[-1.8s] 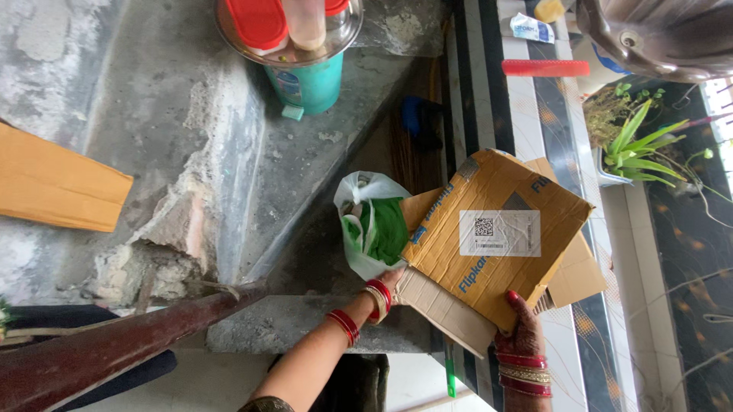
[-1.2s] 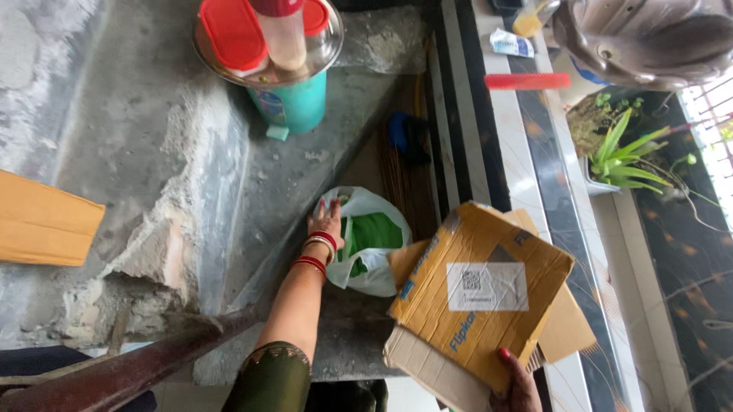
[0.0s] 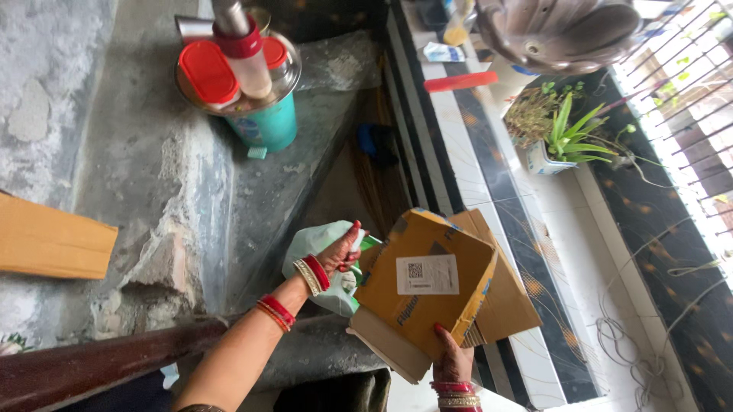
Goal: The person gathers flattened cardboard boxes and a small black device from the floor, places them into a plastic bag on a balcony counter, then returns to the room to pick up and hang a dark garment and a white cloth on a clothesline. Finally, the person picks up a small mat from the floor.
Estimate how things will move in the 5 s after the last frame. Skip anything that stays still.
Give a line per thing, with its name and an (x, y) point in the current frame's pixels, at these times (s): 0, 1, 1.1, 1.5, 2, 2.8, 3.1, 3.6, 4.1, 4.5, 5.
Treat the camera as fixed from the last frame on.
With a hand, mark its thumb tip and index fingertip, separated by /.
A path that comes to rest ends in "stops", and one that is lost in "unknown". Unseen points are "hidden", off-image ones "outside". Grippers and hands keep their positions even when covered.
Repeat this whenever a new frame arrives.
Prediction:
white plastic bag with green contents: (321, 263) (651, 222) (627, 237) (607, 229) (587, 214) (554, 203) (568, 190) (578, 171) (544, 167) (543, 164) (541, 156)
flattened cardboard boxes: (433, 288) (605, 375) (559, 360) (530, 338) (579, 292) (589, 241) (596, 228) (596, 198) (586, 198) (568, 196) (559, 186)
left hand: (356, 224)/(370, 236) (659, 200)/(652, 217) (619, 239)/(626, 239) (526, 239)/(551, 212) (503, 258)/(500, 253) (523, 308)/(513, 286) (540, 290)/(548, 247) (526, 218)/(526, 212) (514, 224)/(516, 219) (506, 239)/(502, 230) (494, 226)/(491, 192)
right hand: (440, 330)/(452, 314) outside outside/(587, 409) (577, 394)/(557, 376) (619, 336)/(608, 327) (577, 260)/(583, 263) (592, 234)/(607, 249) (587, 245)/(605, 223) (505, 274)/(509, 263) (639, 288)/(619, 288) (548, 209)/(533, 207)

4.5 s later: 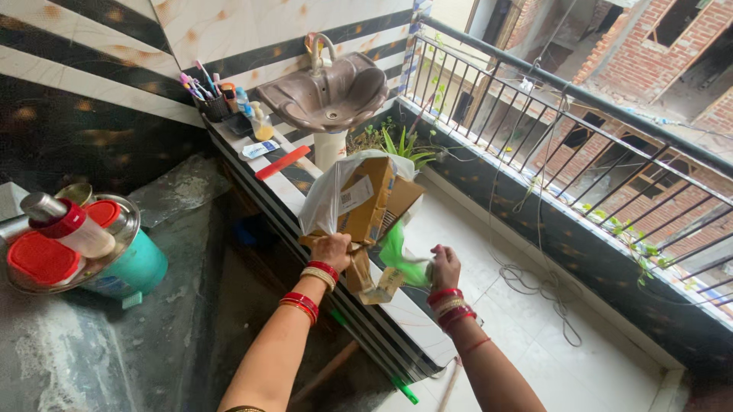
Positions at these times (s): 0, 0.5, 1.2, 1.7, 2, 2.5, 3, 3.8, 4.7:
white plastic bag with green contents: (338, 192) (333, 188) (333, 181) (339, 179) (350, 181) (356, 181) (345, 188) (356, 204) (356, 204)
flattened cardboard boxes: (369, 204) (357, 200) (361, 188) (363, 198) (361, 209) (360, 218) (354, 228) (350, 245) (350, 245)
brown packing tape scrap: (372, 284) (364, 295) (370, 290) (357, 285) (343, 320) (318, 383) stops
left hand: (353, 252)/(348, 247) (337, 247)/(322, 226) (345, 239)/(366, 225) (335, 247)/(360, 220) (343, 234)/(361, 210) (328, 240)/(331, 225) (320, 266)/(318, 234) (315, 303)/(294, 259) (296, 364)/(277, 344)
right hand: (434, 237)/(428, 243) (357, 218)/(351, 222) (366, 209)/(368, 203) (418, 140)/(405, 150) (385, 212)/(393, 211) (390, 263)/(401, 237) (394, 271)/(410, 247) (392, 295)/(406, 278) (364, 352)/(367, 306)

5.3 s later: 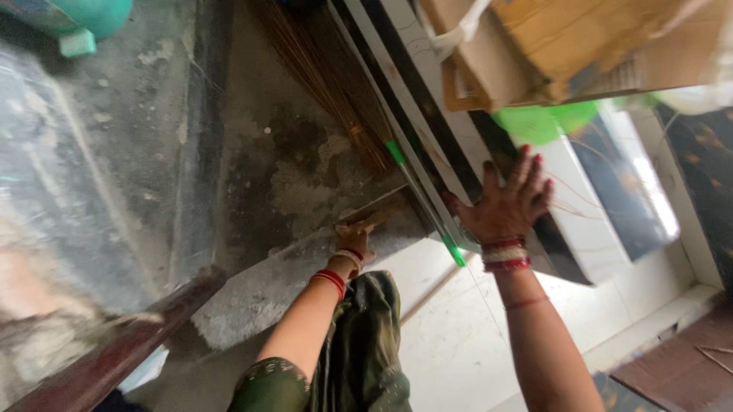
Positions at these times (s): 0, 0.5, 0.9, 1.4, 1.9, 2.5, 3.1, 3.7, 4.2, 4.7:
brown packing tape scrap: (369, 221) (366, 220) (363, 227) (406, 279) outside outside outside hidden hidden hidden
left hand: (372, 250)/(362, 230) (359, 245)/(352, 229) (376, 262)/(367, 242) (402, 296)/(390, 234) (448, 355)/(458, 301) (479, 310)/(482, 287) (540, 144)/(535, 124) (384, 162)/(386, 168) (438, 237)/(433, 230) (633, 379)/(615, 360)
right hand: (447, 194)/(490, 165) (470, 180)/(518, 175) (463, 180)/(500, 174) (411, 211)/(420, 198) (486, 314)/(481, 273) (498, 374)/(519, 364) (642, 78)/(677, 67) outside outside outside

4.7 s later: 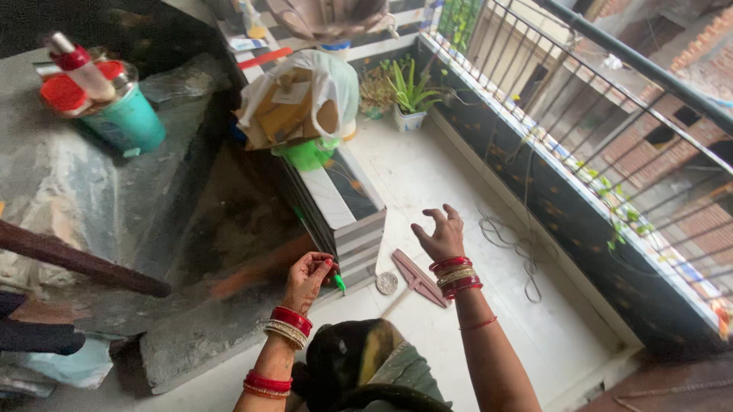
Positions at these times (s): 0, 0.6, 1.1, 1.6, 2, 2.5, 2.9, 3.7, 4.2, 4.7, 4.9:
red comb: (265, 58) (265, 58) (265, 58) (265, 58) (265, 58) (265, 58) (259, 57) (232, 85) outside outside outside
white and blue toothpaste tube: (249, 44) (249, 44) (249, 44) (249, 44) (249, 44) (249, 44) (249, 44) (232, 72) outside outside outside
left hand: (329, 260)/(331, 259) (486, 227)/(485, 228) (542, 177)/(539, 176) (539, 101)/(536, 103) (464, 61)/(461, 62) (340, 55)/(336, 56) (288, 57)/(282, 59) (261, 99)/(255, 103) (261, 106)/(257, 114) (265, 65)/(259, 67) (271, 53)/(265, 56)
right hand: (412, 229)/(424, 214) (563, 262)/(573, 251) (602, 198)/(607, 191) (578, 113)/(584, 110) (507, 63)/(510, 59) (390, 32)/(387, 27) (285, 72)/(278, 70) (235, 87)/(237, 89) outside outside outside

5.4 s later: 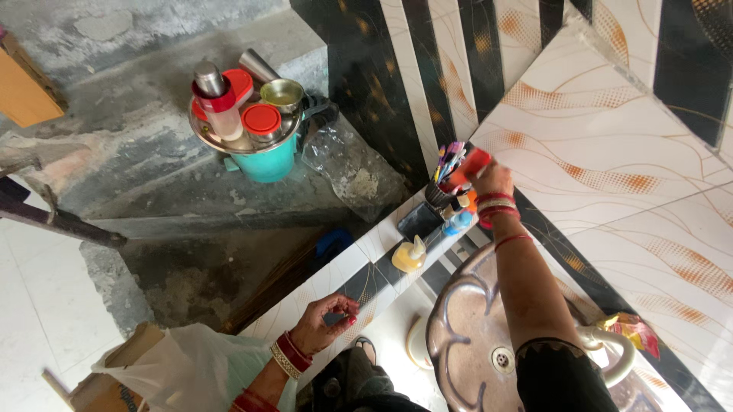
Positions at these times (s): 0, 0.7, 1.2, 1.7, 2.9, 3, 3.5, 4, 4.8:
white plastic bag with green contents: (200, 370) (200, 370) (200, 370) (200, 370) (200, 370) (200, 370) (235, 393) (235, 403) (255, 379)
flattened cardboard boxes: (114, 383) (114, 383) (114, 383) (114, 383) (114, 383) (114, 383) (114, 383) (140, 393) (204, 306)
red comb: (466, 169) (485, 177) (474, 175) stops
yellow soap pump bottle: (408, 255) (408, 255) (407, 255) (433, 243) (440, 230) stops
black rectangular soap dish: (419, 223) (419, 223) (419, 223) (419, 223) (397, 215) (396, 216) (385, 226) stops
left hand: (354, 320)/(355, 308) (354, 320)/(355, 308) (353, 317)/(354, 305) (355, 317)/(355, 306) (363, 311)/(365, 298) (365, 309)/(365, 298) (226, 260)/(221, 256) outside (168, 358)/(132, 337)
right hand: (468, 174)/(482, 167) (502, 175)/(530, 159) (404, 260)/(418, 235) (435, 230)/(462, 219) (407, 243)/(406, 240) (404, 237)/(398, 234) (254, 359)/(241, 307) (256, 374)/(224, 344) (200, 286)/(205, 264)

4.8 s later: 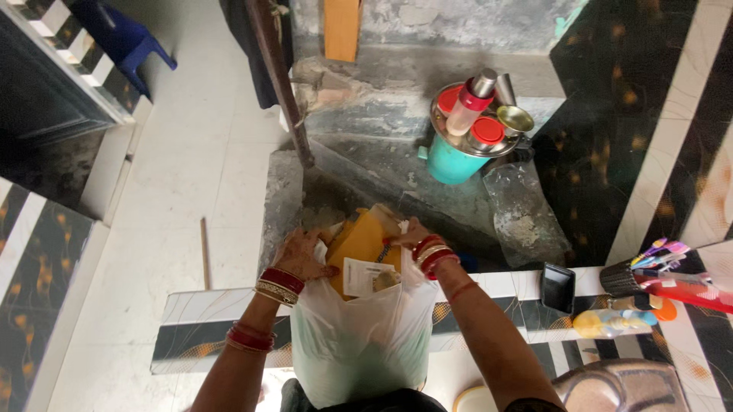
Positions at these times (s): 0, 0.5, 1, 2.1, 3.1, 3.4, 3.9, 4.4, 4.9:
white plastic bag with green contents: (361, 332) (391, 245) (392, 216) (404, 220) stops
flattened cardboard boxes: (364, 252) (375, 189) (382, 190) (390, 195) stops
left hand: (339, 272)/(323, 241) (354, 189)/(341, 179) (341, 241)/(333, 236) (343, 410)/(344, 407) outside outside outside outside (23, 73)/(28, 80)
right hand: (379, 236)/(383, 222) (449, 140)/(443, 137) (401, 163)/(406, 150) (419, 257)/(426, 251) (334, 352)/(333, 339) (167, 308)/(176, 292) (10, 254)/(28, 248) (38, 122)/(50, 123) (125, 66)/(136, 71)

